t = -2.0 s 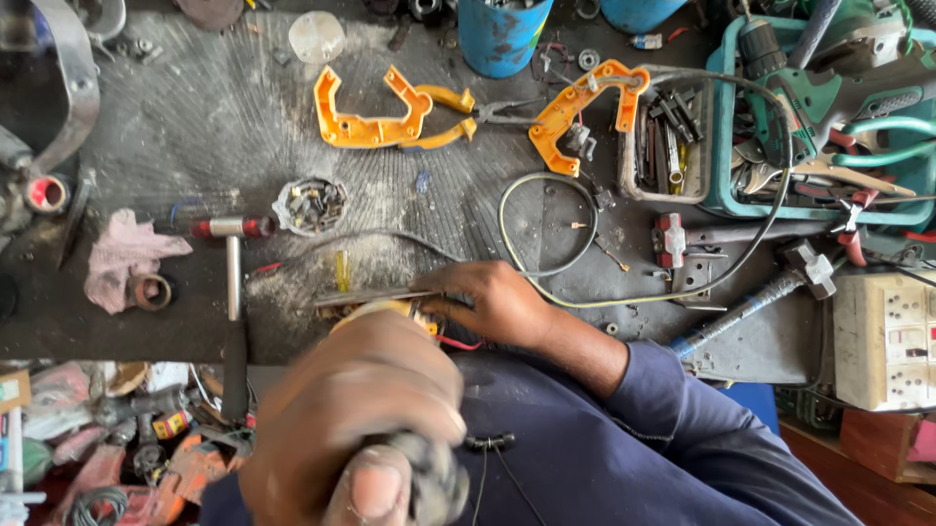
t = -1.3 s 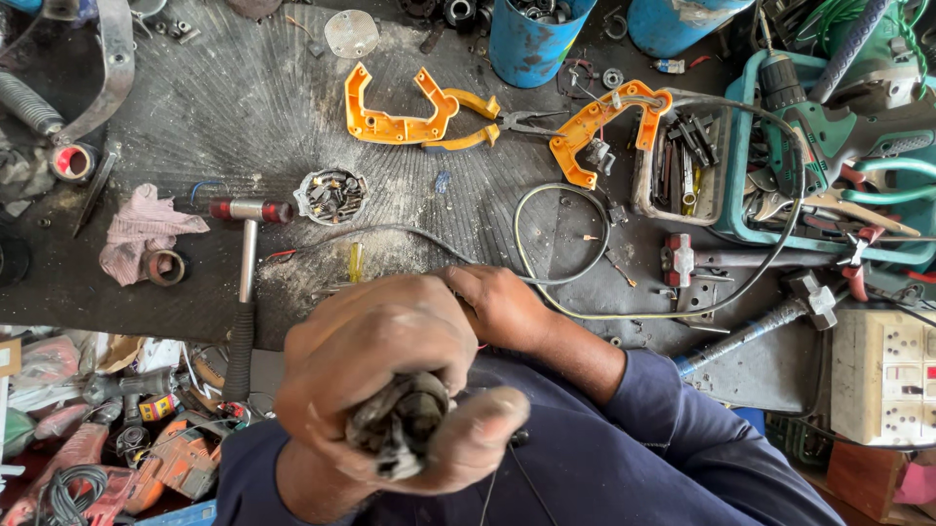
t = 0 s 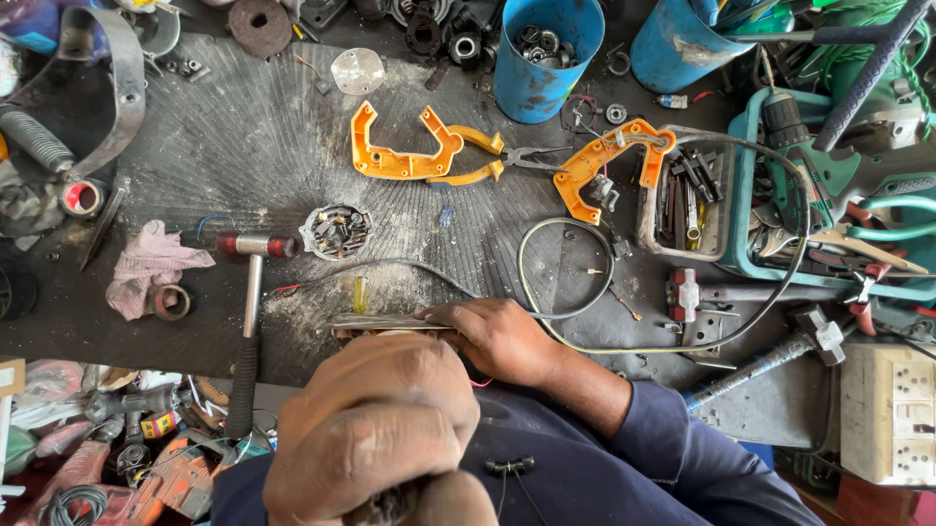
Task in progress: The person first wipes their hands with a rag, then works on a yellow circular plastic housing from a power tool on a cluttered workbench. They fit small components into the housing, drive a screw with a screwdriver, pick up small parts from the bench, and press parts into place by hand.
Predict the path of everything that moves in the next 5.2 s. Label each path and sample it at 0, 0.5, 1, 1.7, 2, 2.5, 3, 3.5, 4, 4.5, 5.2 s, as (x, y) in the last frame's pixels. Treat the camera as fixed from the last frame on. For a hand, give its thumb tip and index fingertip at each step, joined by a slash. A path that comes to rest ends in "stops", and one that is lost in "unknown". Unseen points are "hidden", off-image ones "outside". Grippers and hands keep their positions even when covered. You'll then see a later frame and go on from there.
screwdriver with grey cloth-wrapped handle: (388, 506) (334, 438) (318, 389) (282, 387) (306, 372) (301, 363) outside (179, 506) (409, 352) (332, 296) (320, 274)
yellow round power tool housing: (392, 327) (396, 351) (400, 381) (413, 409) hidden hidden hidden (416, 378) (413, 381) (400, 371) (399, 370)
left hand: (512, 454)/(446, 429) (412, 478)/(406, 431) (412, 438)/(396, 411) (317, 446)/(210, 331) (333, 428)/(233, 307) (337, 423)/(224, 307) outside outside/(275, 510) (377, 368)/(344, 353) (368, 356)/(343, 327) (343, 337)/(326, 329)
right hand: (443, 340)/(429, 310) (452, 338)/(447, 316) (445, 355)/(450, 302) (398, 350)/(393, 335) (425, 350)/(440, 309) (445, 338)/(474, 291) (430, 345)/(450, 293) (429, 344)/(433, 295) (399, 335)/(414, 323) (362, 340)/(345, 309) (361, 339)/(345, 320)

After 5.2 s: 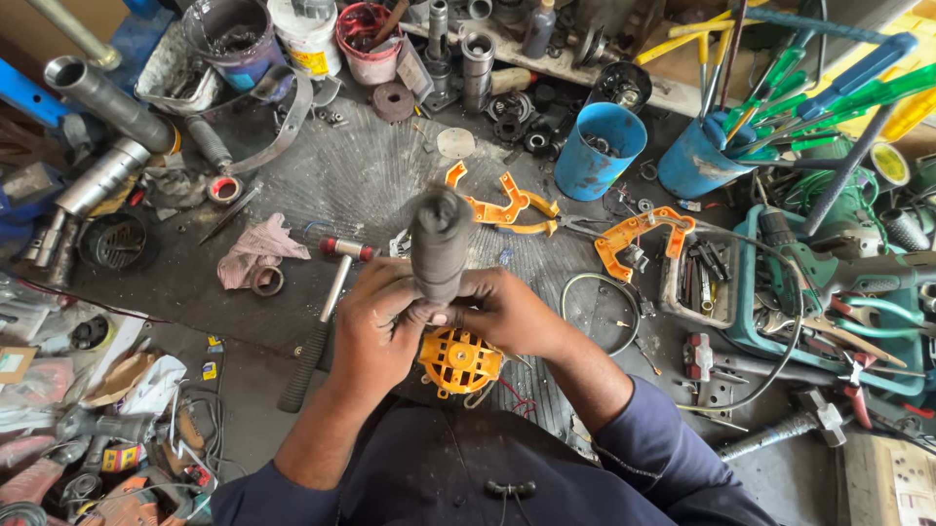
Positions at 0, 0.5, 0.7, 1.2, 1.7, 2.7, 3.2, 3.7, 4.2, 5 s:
screwdriver with grey cloth-wrapped handle: (440, 245) (448, 277) (463, 281) (450, 255) (459, 254) (442, 267) (440, 253) (446, 265) (436, 263) (422, 294)
left hand: (441, 301)/(434, 288) (445, 311)/(444, 296) (451, 312)/(435, 295) (447, 313)/(448, 298) (459, 314)/(437, 286) (458, 307)/(443, 288) (464, 317)/(448, 285) (452, 302)/(461, 308) (459, 306)/(435, 291) (465, 324)/(420, 241)

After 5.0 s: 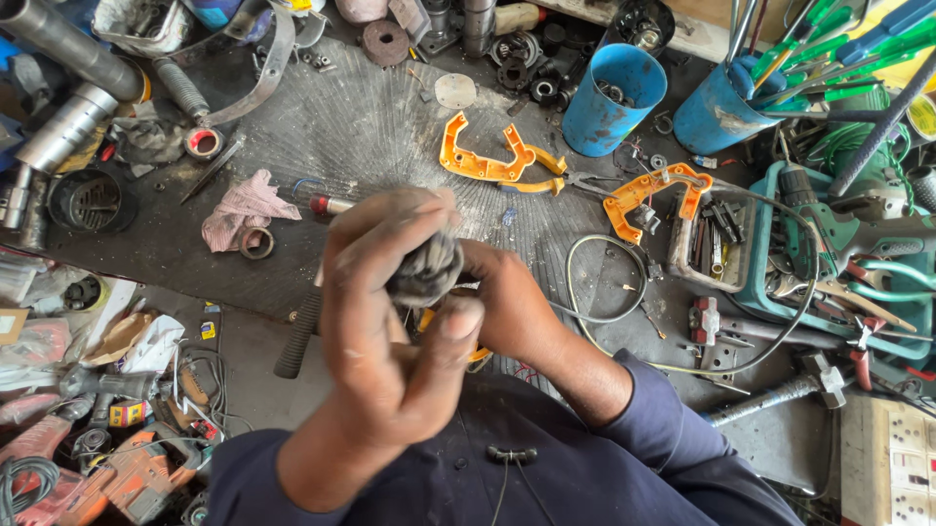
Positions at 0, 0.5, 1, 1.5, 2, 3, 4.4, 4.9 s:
screwdriver with grey cloth-wrapped handle: (426, 269) (428, 293) (425, 246) (423, 203) (451, 225) (458, 133) (412, 303) (430, 379)
yellow round power tool housing: (461, 339) (460, 342) (460, 344) (459, 347) (460, 338) (461, 320) hidden hidden
left hand: (475, 303)/(422, 208) (461, 369)/(467, 315) (499, 211)/(466, 209) (478, 253)/(464, 244) (555, 238)/(501, 203) (505, 205)/(480, 154) (437, 370)/(401, 289) (449, 399)/(408, 327)
right hand: (433, 309)/(427, 274) (425, 336)/(428, 287) (436, 360)/(441, 311) (435, 364)/(452, 286) (431, 345)/(435, 300) (443, 367)/(467, 263) (432, 349)/(434, 334) (433, 377)/(433, 315)

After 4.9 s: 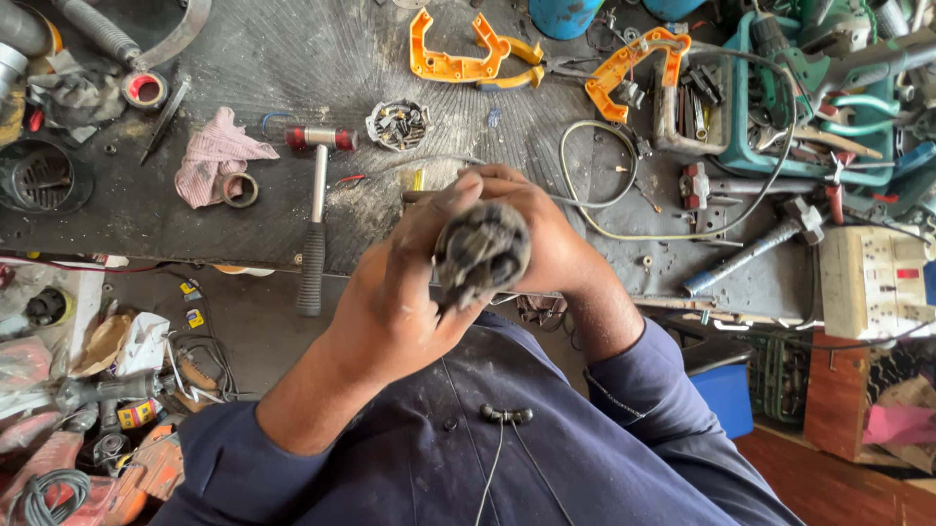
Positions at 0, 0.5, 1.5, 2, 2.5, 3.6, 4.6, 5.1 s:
screwdriver with grey cloth-wrapped handle: (480, 253) (420, 261) (455, 236) (444, 226) (458, 187) (469, 210) (403, 207) (471, 197)
yellow round power tool housing: hidden (485, 260) hidden hidden hidden (474, 263) (474, 237) (473, 247)
left hand: (495, 277)/(455, 196) (502, 259)/(481, 233) (511, 254)/(454, 191) (511, 254)/(448, 187) (462, 239)/(448, 235) (468, 237)/(456, 223) (468, 240)/(435, 220) (487, 242)/(454, 224)
right hand: (464, 275)/(452, 213) (470, 278)/(451, 245) (472, 263)/(454, 236) (467, 271)/(453, 240) (452, 263)/(448, 229) (459, 254)/(453, 226) (448, 254)/(452, 222) (452, 252)/(450, 214)

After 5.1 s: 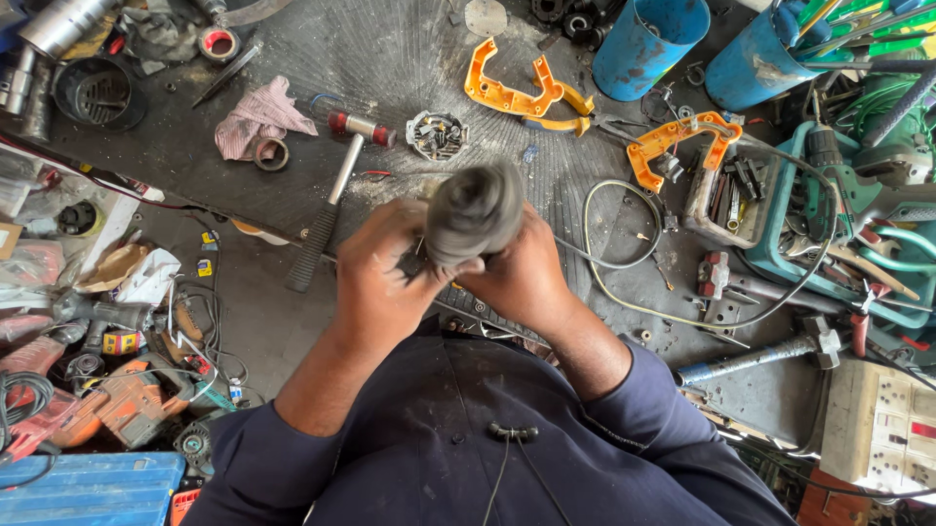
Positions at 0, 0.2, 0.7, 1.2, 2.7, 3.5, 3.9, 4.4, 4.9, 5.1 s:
screwdriver with grey cloth-wrapped handle: (474, 213) (490, 206) (451, 203) (422, 191) (463, 214) (487, 189) (442, 277) (455, 287) (461, 230) (459, 259)
left hand: (477, 262)/(450, 235) (463, 248)/(458, 236) (459, 249)/(469, 243) (463, 246)/(451, 231) (460, 277)/(410, 180) (557, 238)/(541, 243) (477, 293)/(471, 283) (480, 381)/(495, 289) (564, 211)/(514, 206) (559, 255)/(517, 244)

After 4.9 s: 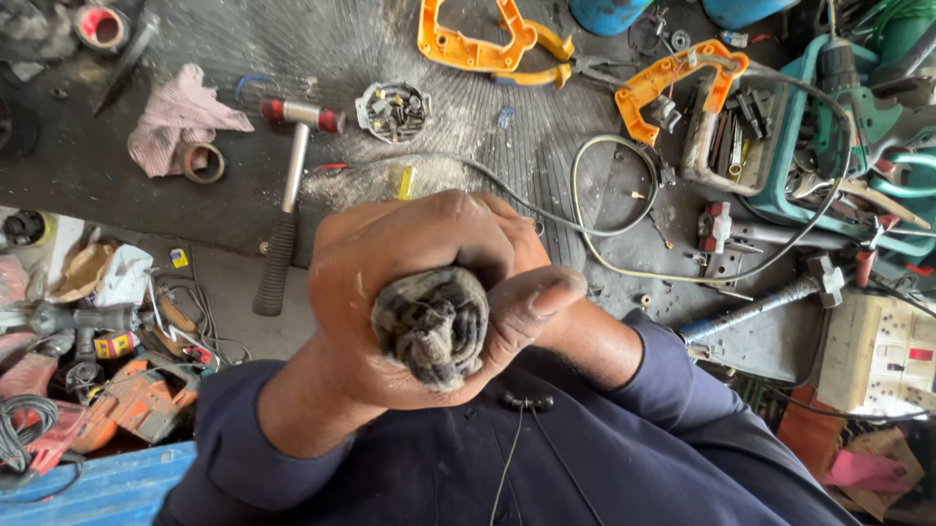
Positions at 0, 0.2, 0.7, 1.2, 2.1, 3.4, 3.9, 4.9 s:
screwdriver with grey cloth-wrapped handle: (431, 324) (435, 353) (407, 290) (413, 261) (250, 258) (356, 414) (361, 402) (340, 376)
yellow round power tool housing: hidden hidden (444, 300) (444, 299) (438, 270) (450, 247) stops
left hand: (558, 288)/(494, 278) (556, 336)/(503, 321) (511, 340)/(463, 321) (528, 280)/(443, 215) (353, 293)/(342, 293) (487, 388)/(460, 367) (485, 371)/(469, 355) (473, 357)/(455, 336)
right hand: (441, 282)/(437, 247) (445, 288)/(427, 233) (441, 284)/(417, 261) (429, 282)/(432, 255) (444, 235)/(439, 224) (449, 283)/(441, 218) (444, 284)/(433, 218) (442, 283)/(430, 215)

